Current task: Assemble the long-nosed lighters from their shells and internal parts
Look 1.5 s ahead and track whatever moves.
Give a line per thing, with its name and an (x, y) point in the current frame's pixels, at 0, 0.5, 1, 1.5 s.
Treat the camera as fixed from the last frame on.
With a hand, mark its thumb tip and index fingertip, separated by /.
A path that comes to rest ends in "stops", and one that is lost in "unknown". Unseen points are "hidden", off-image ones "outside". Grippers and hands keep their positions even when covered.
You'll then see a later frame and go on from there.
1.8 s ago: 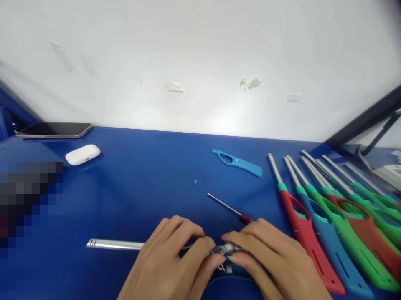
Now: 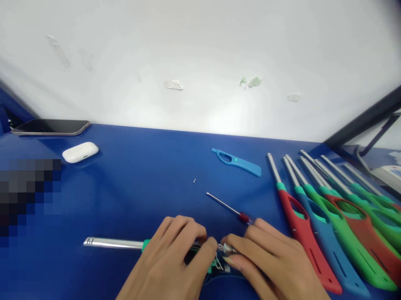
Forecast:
left hand: (205, 254)/(213, 250) (213, 252)/(214, 250) (223, 256)/(217, 249) (211, 248)/(218, 244)
right hand: (239, 259)/(224, 245) (240, 267)/(224, 246) (239, 264)/(223, 247) (234, 250)/(224, 245)

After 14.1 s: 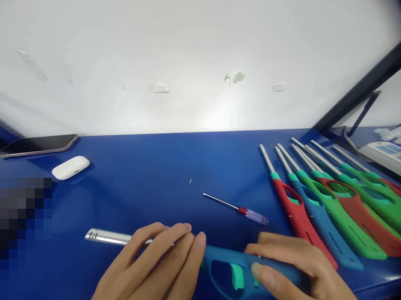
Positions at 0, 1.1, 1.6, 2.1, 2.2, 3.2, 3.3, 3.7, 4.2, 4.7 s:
blue long-nosed lighter body with metal nozzle: hidden hidden hidden (178, 243) (174, 244) (160, 235) stops
blue lighter shell half: hidden hidden hidden (206, 240) (202, 240) (191, 229) (192, 229) (192, 228) stops
small screwdriver with red and purple handle: (237, 208) (237, 208) (237, 208) (237, 208) (237, 208) (206, 178) (206, 174) (246, 178) (288, 245) (253, 249)
tiny silver screw: (190, 181) (190, 181) (190, 181) (190, 181) (190, 181) (190, 181) (191, 183) (208, 191) (225, 221) (213, 228)

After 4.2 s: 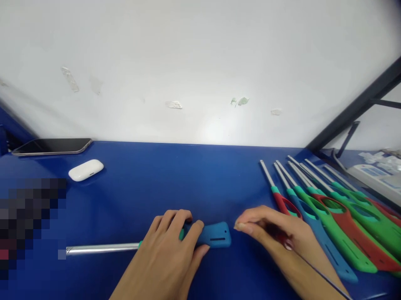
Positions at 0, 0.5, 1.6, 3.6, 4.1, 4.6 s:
small screwdriver with red and purple handle: (293, 249) (264, 255) (264, 247) hidden (275, 212) (266, 216)
tiny silver screw: (235, 227) (223, 234) (223, 231) (228, 230) (229, 228) (227, 224)
right hand: (236, 219)/(238, 230) (226, 231)/(223, 238) (222, 230)/(222, 234) unknown

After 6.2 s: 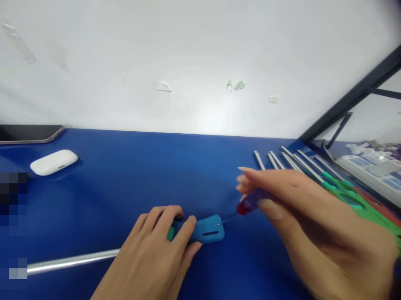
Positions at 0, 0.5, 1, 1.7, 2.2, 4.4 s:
small screwdriver with red and purple handle: (242, 208) (242, 217) (242, 215) (244, 215) (243, 214) hidden
right hand: (255, 205)/(244, 181) (254, 210)/(241, 194) (264, 207)/(239, 194) (261, 204)/(249, 198) (267, 203)/(246, 196) unknown

